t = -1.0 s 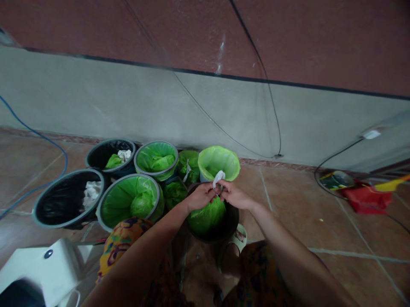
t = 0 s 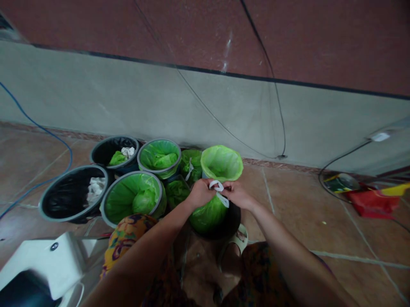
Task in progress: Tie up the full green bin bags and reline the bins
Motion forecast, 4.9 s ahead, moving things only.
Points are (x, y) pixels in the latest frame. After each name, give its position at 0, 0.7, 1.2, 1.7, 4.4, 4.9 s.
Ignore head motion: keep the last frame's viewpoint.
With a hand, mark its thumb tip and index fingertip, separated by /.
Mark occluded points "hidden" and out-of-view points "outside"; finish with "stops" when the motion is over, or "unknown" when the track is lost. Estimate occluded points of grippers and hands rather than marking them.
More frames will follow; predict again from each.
full green bin bag with white drawstring: (208, 212) (209, 213) (210, 210) (213, 214) (189, 152) (189, 152)
empty green bin liner: (177, 192) (177, 192) (177, 192) (177, 192) hidden (164, 175)
left hand: (215, 192)/(219, 192) (218, 188)/(217, 188) (211, 187)/(212, 190) (211, 215)/(214, 200) (183, 203)/(184, 192) (184, 197)/(185, 191)
right hand: (219, 191)/(217, 192) (218, 189)/(216, 191) (227, 189)/(226, 193) (224, 194)/(221, 197) unknown

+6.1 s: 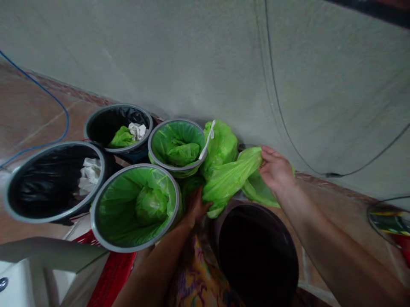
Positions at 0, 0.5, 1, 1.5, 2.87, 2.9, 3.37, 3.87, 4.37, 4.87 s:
empty green bin liner: (232, 177) (256, 175) (295, 176) hidden (327, 267) (325, 266) (363, 266) outside outside outside
left hand: (212, 204)/(203, 186) (200, 203)/(197, 197) (212, 204)/(208, 201) (399, 252)/(382, 266) (251, 170)/(240, 158) (253, 169)/(241, 157) (276, 150)/(242, 149) (364, 220)/(285, 168) (337, 175)/(292, 164) (273, 140)/(247, 132)
right hand: (258, 152)/(261, 150) (309, 141)/(316, 134) (398, 144)/(401, 137) unknown

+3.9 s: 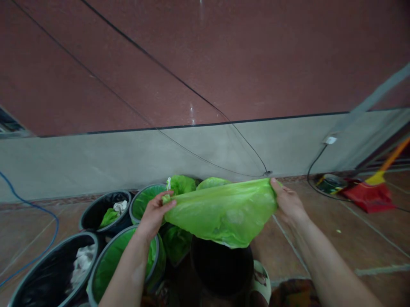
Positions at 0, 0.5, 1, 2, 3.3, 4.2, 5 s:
empty green bin liner: (223, 211) (225, 213) (227, 206) (203, 222) (199, 207) (212, 225) (192, 242)
left hand: (176, 200)/(175, 194) (170, 192)/(171, 192) (162, 189)/(160, 188) (177, 203)/(178, 200) (162, 200)/(161, 199) (166, 197)/(150, 186) (191, 199)/(192, 202)
right hand: (270, 179)/(266, 189) (277, 180)/(275, 188) (292, 175)/(286, 187) (229, 219)/(229, 227) (227, 205)/(220, 202) (264, 186)/(262, 184) (216, 233)/(213, 216)

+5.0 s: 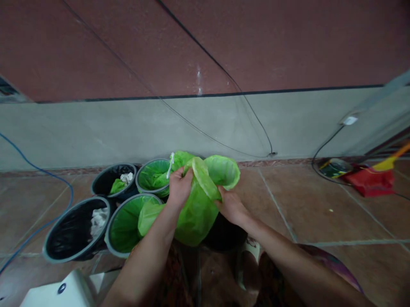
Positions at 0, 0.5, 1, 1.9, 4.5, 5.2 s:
empty green bin liner: (194, 207) (203, 202) (225, 197) (223, 209) (222, 233) (230, 234)
left hand: (194, 169)/(196, 172) (168, 165)/(170, 170) (198, 178)/(196, 175) (219, 201)/(222, 203) (209, 211)/(210, 210) (205, 205)/(207, 206)
right hand: (217, 201)/(215, 188) (238, 178)/(234, 173) (276, 165)/(272, 166) (237, 214)/(230, 215) (232, 241)/(234, 241) (228, 203)/(227, 204)

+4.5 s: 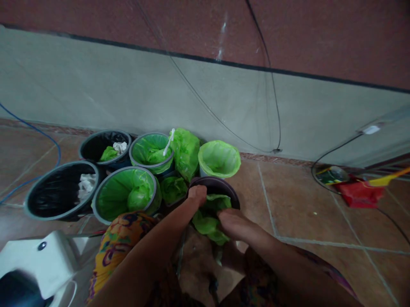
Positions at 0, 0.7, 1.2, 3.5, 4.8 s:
empty green bin liner: (211, 218) (221, 221) (217, 219) (213, 210) (220, 210)
left hand: (202, 196)/(203, 194) (200, 190)/(202, 191) (195, 179)/(196, 178) (198, 181)/(199, 184) (194, 186)/(200, 183)
right hand: (221, 228)/(222, 228) (225, 191)/(223, 192) (237, 194)/(236, 192) (224, 190)/(225, 171) (224, 193)/(222, 171)

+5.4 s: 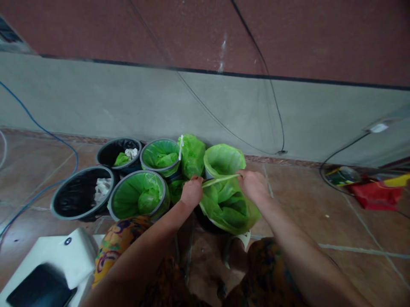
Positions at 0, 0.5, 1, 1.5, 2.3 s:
empty green bin liner: (229, 206) (231, 209) (228, 221) (224, 216) (222, 208)
left hand: (198, 187)/(202, 186) (195, 188)/(201, 184) (211, 222)/(211, 192) (202, 195)/(205, 195) (197, 188)/(195, 190)
right hand: (239, 178)/(236, 176) (237, 196)/(234, 180) (227, 195)/(227, 199) (219, 191)/(218, 193) (218, 178)/(217, 178)

